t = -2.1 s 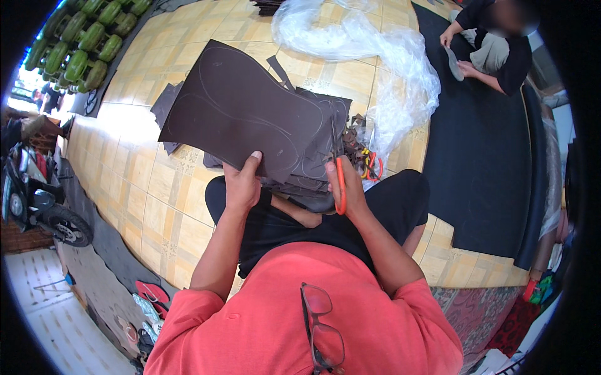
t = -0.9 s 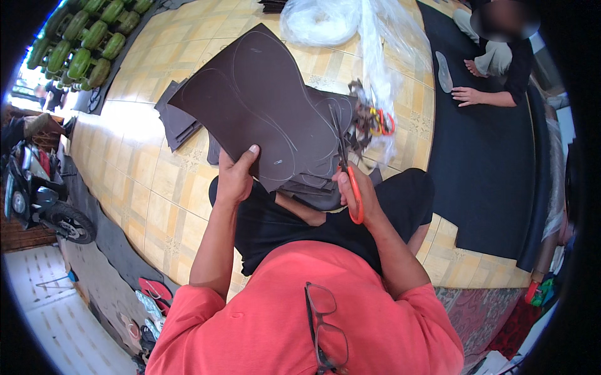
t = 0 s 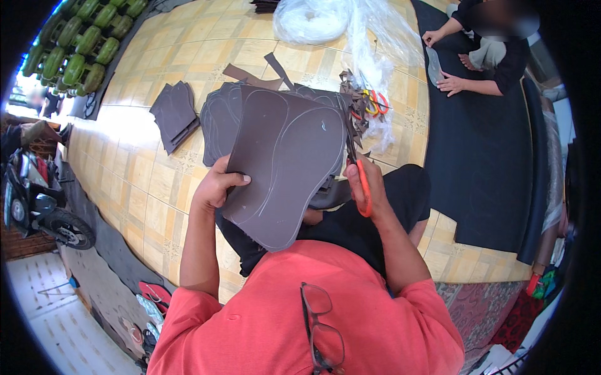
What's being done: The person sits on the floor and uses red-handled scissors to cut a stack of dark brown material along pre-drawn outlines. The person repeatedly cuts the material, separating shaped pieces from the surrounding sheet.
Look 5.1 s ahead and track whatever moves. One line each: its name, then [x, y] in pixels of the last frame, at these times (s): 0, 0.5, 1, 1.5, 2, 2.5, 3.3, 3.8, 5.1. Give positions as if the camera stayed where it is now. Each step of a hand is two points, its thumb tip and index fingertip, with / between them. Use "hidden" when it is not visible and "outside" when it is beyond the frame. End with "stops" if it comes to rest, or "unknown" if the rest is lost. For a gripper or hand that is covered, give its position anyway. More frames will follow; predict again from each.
red-handled scissors: [357, 166] [358, 167] [365, 157] [347, 162] [347, 168] [352, 174] [352, 171] [350, 172] [365, 167]
brown sheet with sole outlines: [285, 164] [275, 172] [274, 140] [249, 122] [250, 115] [247, 112] [279, 165] [279, 166] [231, 121]
left hand: [246, 181]/[253, 158] [237, 183]/[248, 162] [259, 166]/[272, 157] [266, 157]/[260, 139] [262, 155]/[257, 137] [237, 139]/[237, 126] [250, 172]/[256, 161] [251, 173]/[256, 163] [284, 149]/[267, 144]
right hand: [344, 166]/[354, 173] [349, 173]/[355, 179] [342, 163]/[338, 159] [334, 161]/[340, 164] [339, 167]/[337, 171] [342, 174]/[345, 187] [340, 172]/[351, 175] [339, 173]/[350, 178] [359, 168]/[357, 182]

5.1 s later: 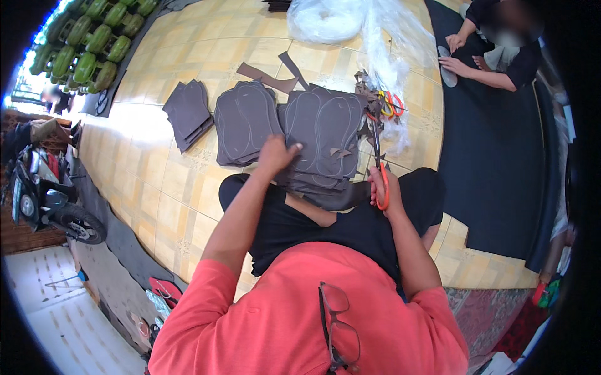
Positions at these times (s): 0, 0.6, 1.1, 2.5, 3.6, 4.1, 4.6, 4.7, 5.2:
red-handled scissors: [379, 167] [383, 163] [370, 164] [368, 166] [384, 160] [374, 162] [364, 163] stops
brown sheet with sole outlines: [321, 131] [319, 115] [268, 112] [282, 140] [295, 186] [272, 105] [269, 111] [267, 109] [277, 128]
left hand: [298, 146]/[281, 141] [298, 120]/[290, 111] [279, 144]/[272, 129] [258, 154]/[258, 135] [240, 149]/[268, 159] [287, 143]/[281, 127] [283, 150]/[277, 133] [276, 146]/[270, 129] [256, 145]/[255, 127]
right hand: [373, 167]/[370, 182] [375, 161]/[371, 176] [362, 162]/[358, 170] [358, 167]/[360, 174] [365, 163]/[364, 152] [356, 159]/[357, 161] [351, 160]/[354, 165] [353, 164]/[353, 170] [360, 166]/[356, 174]

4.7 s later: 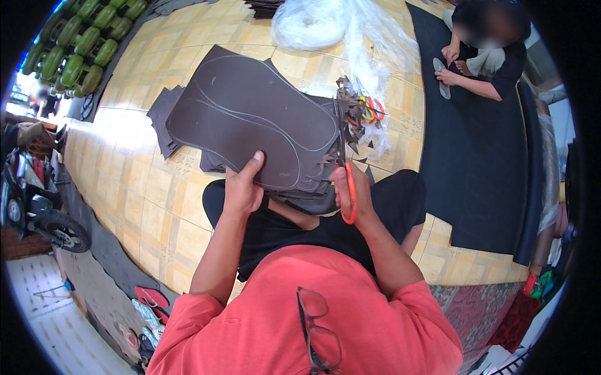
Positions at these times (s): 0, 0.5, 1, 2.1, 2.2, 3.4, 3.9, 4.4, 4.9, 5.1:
red-handled scissors: [346, 171] [349, 173] [350, 170] [360, 180] [359, 177] [360, 171] [342, 165] [344, 168] [338, 181] [339, 178]
brown sheet with sole outlines: [252, 117] [260, 136] [285, 166] [223, 135] [220, 125] [216, 131] stops
brown sheet with sole outlines: [329, 130] [329, 130] [329, 130] [329, 130] [329, 130] [261, 87] [245, 112] [246, 115] [244, 117] [249, 121]
left hand: [260, 153]/[254, 137] [240, 152]/[240, 135] [256, 175]/[258, 157] [215, 141]/[216, 130] [207, 134]/[194, 130] [262, 132]/[251, 124] [259, 156]/[252, 139] [254, 158]/[249, 142] [239, 148]/[238, 132] [245, 153]/[244, 137]
right hand: [335, 170]/[336, 176] [343, 172]/[339, 180] [339, 172]/[346, 175] [355, 179]/[353, 195] [354, 176]/[352, 192] [352, 170]/[351, 184] [335, 164]/[334, 163] [334, 166]/[336, 173] [328, 183]/[332, 195] [331, 180]/[334, 187]

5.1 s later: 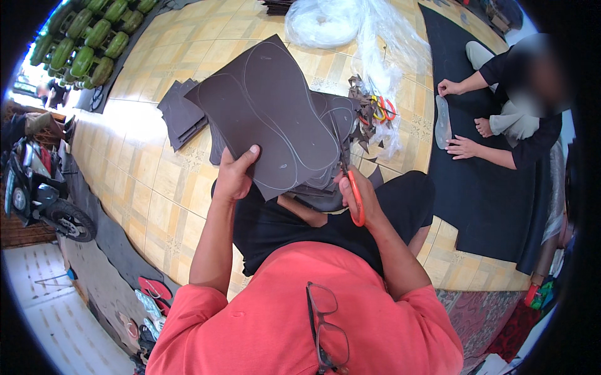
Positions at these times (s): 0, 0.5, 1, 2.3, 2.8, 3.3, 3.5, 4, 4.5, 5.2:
red-handled scissors: [349, 176] [362, 165] [364, 166] [358, 167] [354, 169] [354, 179] [354, 169] [352, 172] [353, 174] [368, 174]
brown sheet with sole outlines: [262, 115] [288, 151] [296, 167] [262, 124] [264, 126] [253, 122] [277, 155] [283, 173] [286, 183] [241, 124]
left hand: [257, 147]/[256, 132] [261, 167]/[265, 153] [263, 178]/[268, 159] [272, 156]/[268, 138] [267, 158]/[265, 141] [240, 134]/[241, 125] [256, 159]/[256, 147] [259, 172]/[262, 158] [267, 180]/[272, 165] [219, 123]/[206, 120]
right hand: [341, 178]/[344, 185] [355, 164]/[352, 170] [352, 166]/[358, 173] [348, 165]/[344, 166] [342, 169]/[346, 174] [345, 180]/[347, 195] [346, 170]/[344, 172] [341, 174]/[352, 178] [345, 176]/[354, 184] [363, 173]/[360, 189]

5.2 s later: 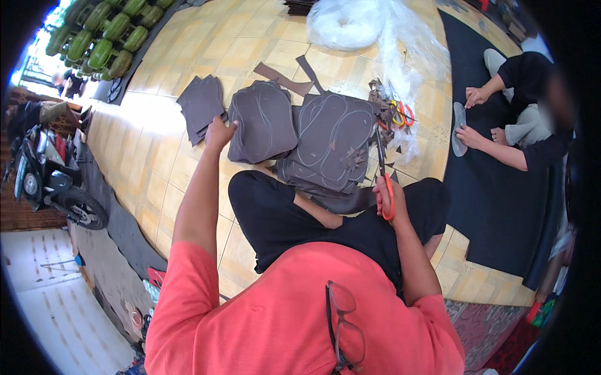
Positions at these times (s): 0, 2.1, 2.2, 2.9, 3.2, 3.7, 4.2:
red-handled scissors: [385, 178] [370, 172] [369, 172] [374, 166] [374, 168] [373, 174] [389, 164]
brown sheet with sole outlines: [335, 134] [284, 114] [281, 115] [306, 161] [306, 169] [299, 180] [298, 183]
left hand: [239, 120]/[226, 116] [285, 152]/[279, 137] [280, 148]/[275, 134] [277, 169]/[279, 156] [277, 173]/[279, 159] [268, 176]/[273, 164] [253, 157]/[270, 154]
right hand: [380, 177]/[376, 193] [363, 167]/[358, 181] [363, 169]/[360, 184] [362, 166]/[368, 169] [362, 170]/[370, 172] [365, 176]/[371, 185] [370, 172]/[365, 163]

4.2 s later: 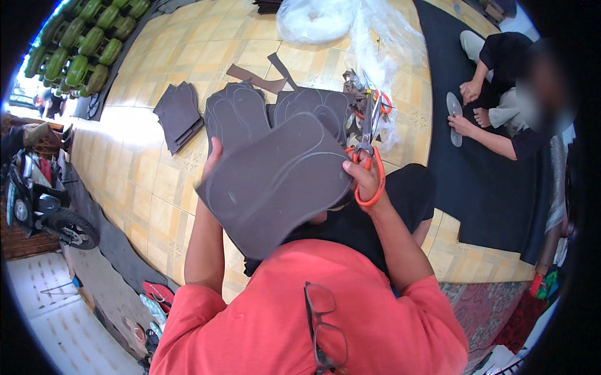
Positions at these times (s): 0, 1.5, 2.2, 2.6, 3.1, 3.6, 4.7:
red-handled scissors: [367, 154] [345, 178] [350, 171] [350, 173] [348, 175] [351, 180] [367, 165]
brown sheet with sole outlines: [275, 183] [239, 115] [278, 177] [270, 173] [263, 180] [265, 194] [229, 117]
left hand: [228, 161]/[245, 156] [234, 135]/[231, 122] [258, 177]/[263, 164] [252, 173]/[259, 159] [248, 175]/[255, 161] [252, 185]/[260, 169] [292, 164]/[275, 148]
right hand: [348, 164]/[342, 155] [338, 177]/[340, 191] [338, 172]/[348, 172] [339, 178]/[348, 181] [336, 178]/[349, 184] [342, 183]/[354, 191] [359, 166]/[358, 181]

